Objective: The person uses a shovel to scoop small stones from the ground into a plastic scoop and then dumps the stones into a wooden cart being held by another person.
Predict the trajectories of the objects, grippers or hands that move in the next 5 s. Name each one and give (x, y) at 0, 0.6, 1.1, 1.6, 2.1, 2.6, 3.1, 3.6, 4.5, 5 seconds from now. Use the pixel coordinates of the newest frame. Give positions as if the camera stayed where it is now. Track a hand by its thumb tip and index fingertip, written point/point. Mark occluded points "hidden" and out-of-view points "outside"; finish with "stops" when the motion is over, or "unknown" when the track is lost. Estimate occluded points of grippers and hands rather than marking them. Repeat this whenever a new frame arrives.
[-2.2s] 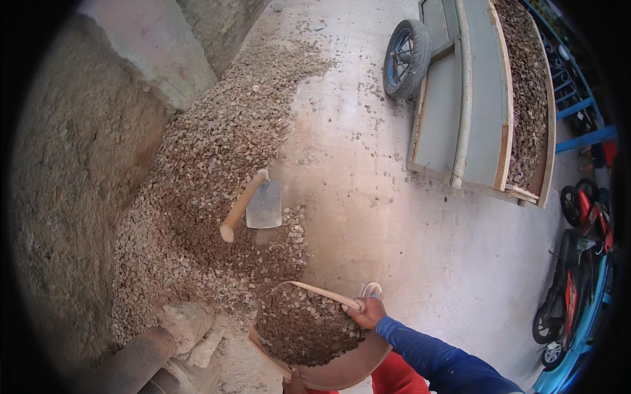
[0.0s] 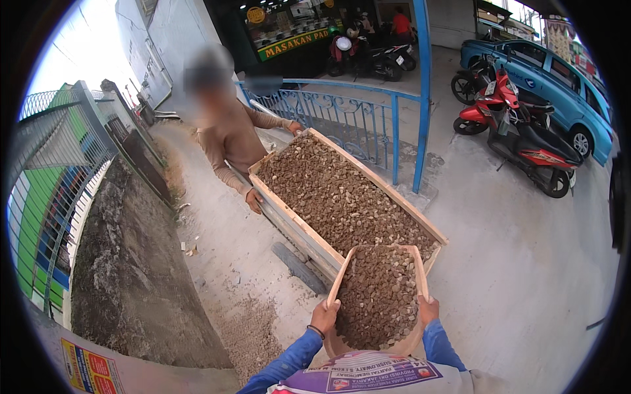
orange plastic scoop: (377, 303) (370, 271) (358, 212) (336, 186) (328, 169) (339, 176) (357, 187) (383, 205) (385, 199) (394, 191)
left hand: (337, 304)/(334, 311) (334, 258)/(335, 270) (314, 212)/(318, 217) (290, 185)/(294, 187) (278, 176)/(284, 177) (293, 195)/(300, 194) (313, 217)/(318, 216) (339, 242)/(346, 243) (380, 223)/(387, 212) (361, 231)/(375, 213)
right hand: (419, 296)/(417, 302) (413, 253)/(412, 262) (380, 171)/(380, 169) (359, 145)/(360, 145) (344, 131)/(348, 131) (355, 136)/(358, 137) (371, 141)/(372, 145) (390, 154)/(391, 156) (407, 179)/(406, 177) (399, 160)/(398, 155)

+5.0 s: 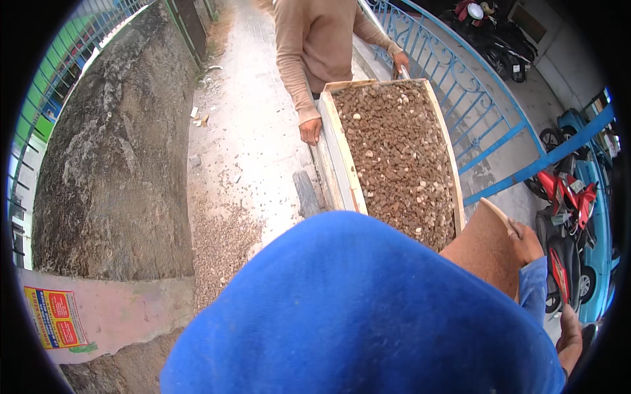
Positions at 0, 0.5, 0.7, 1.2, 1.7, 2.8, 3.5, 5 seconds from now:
orange plastic scoop: (485, 251) (453, 265) (436, 271) (400, 273) (390, 265) (314, 229) (238, 255) (214, 316)
left hand: (460, 376)/(483, 353) (255, 274)/(249, 265) (180, 290)/(178, 292) (185, 262)/(189, 263) (194, 299)/(197, 301) (191, 258)/(195, 259) (213, 295)/(222, 294) (218, 348)/(218, 343)
right hand: (516, 231)/(516, 218) (511, 245)/(515, 244) (486, 252)/(492, 263) (438, 245)/(455, 256) (428, 233)/(447, 242) (354, 206)/(395, 219) (269, 259)/(277, 253) (388, 317)/(399, 311)

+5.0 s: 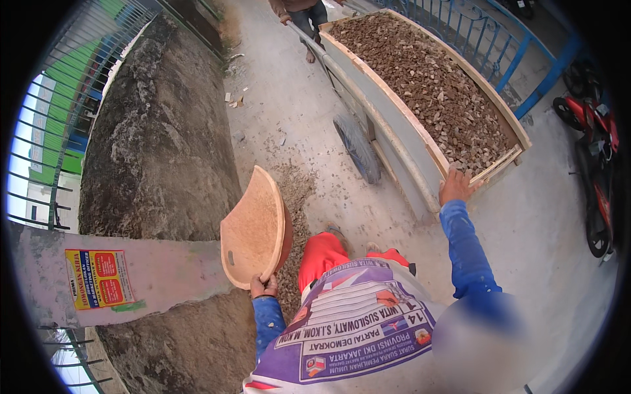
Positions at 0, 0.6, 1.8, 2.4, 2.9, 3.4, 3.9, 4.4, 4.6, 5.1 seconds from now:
orange plastic scoop: (254, 231) (271, 215) (278, 120) (282, 82) (248, 132) (284, 102) (279, 112) (252, 142) (279, 100) (305, 77)
left hand: (259, 273)/(260, 267) (262, 249)/(266, 245) (262, 222)/(267, 225) (237, 214)/(243, 217) (253, 164)/(258, 165) (269, 160)/(270, 169) (295, 168)/(291, 183) (287, 168)/(283, 183) (282, 169)/(277, 183) (268, 172)/(262, 181)
right hand: (443, 183)/(452, 169) (442, 189)/(454, 175) (303, 114)/(309, 116) (305, 76)/(312, 76) (263, 112)/(271, 109) (298, 87)/(300, 84) (283, 96)/(282, 95) (269, 127)/(270, 126) (290, 87)/(289, 84) (313, 80)/(311, 72)

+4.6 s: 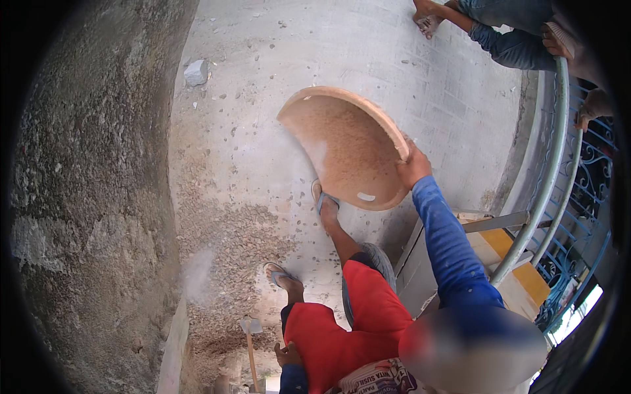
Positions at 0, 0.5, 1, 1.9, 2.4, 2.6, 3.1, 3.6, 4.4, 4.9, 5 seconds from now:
orange plastic scoop: (347, 146) (428, 129) (305, 228) (229, 250) (361, 210) (340, 205) (277, 274) (291, 253) (312, 315) (304, 309) (296, 305)
left hand: (291, 343)/(275, 344) (266, 328)/(250, 322) (274, 340)/(257, 330) (285, 347)/(270, 337) (287, 349)/(272, 340) (285, 357)/(268, 350) (290, 361)/(275, 353) (288, 360)/(273, 355) (263, 374)/(250, 374) (258, 380)/(255, 381) (256, 384)/(254, 384)
right hand: (397, 162)/(400, 137) (432, 164)/(445, 146) (350, 235)/(352, 213) (260, 260)/(258, 248) (403, 221)/(406, 208) (376, 217)/(381, 207) (316, 278)/(317, 266) (320, 261)/(326, 254) (330, 338)/(336, 331) (318, 331)/(324, 326) (310, 329)/(317, 324)

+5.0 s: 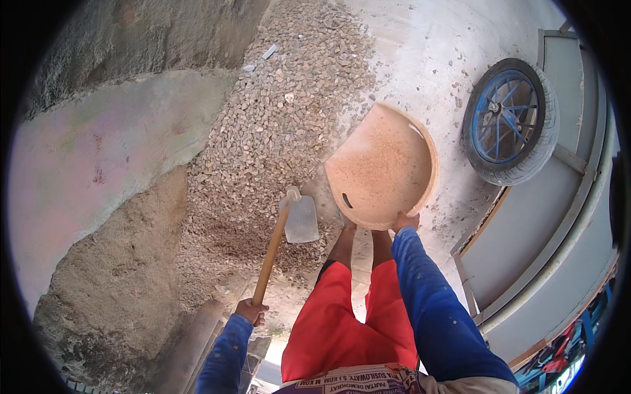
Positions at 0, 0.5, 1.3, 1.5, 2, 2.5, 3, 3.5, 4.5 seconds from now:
orange plastic scoop: (383, 167) (359, 189) (340, 186) stops
hoe-style shovel with wooden handle: (277, 238) (252, 211) (325, 76) (315, 7) (289, 46) (288, 117) (338, 80) (320, 64) (322, 94)
left hand: (268, 310)/(263, 310) (254, 315)/(252, 315) (313, 183)/(305, 175) (309, 69)/(302, 67) (283, 117)/(278, 112) (289, 213)/(281, 204) (347, 195)/(343, 193) (334, 122)/(335, 122) (325, 193)/(319, 185)
right hand: (397, 212)/(407, 210) (364, 239)/(365, 242) (310, 94)/(315, 93) (306, 29)/(321, 19) (289, 56)/(305, 49) (283, 140)/(296, 130) (326, 126)/(338, 120) (315, 91)/(324, 91) (314, 131)/(320, 129)

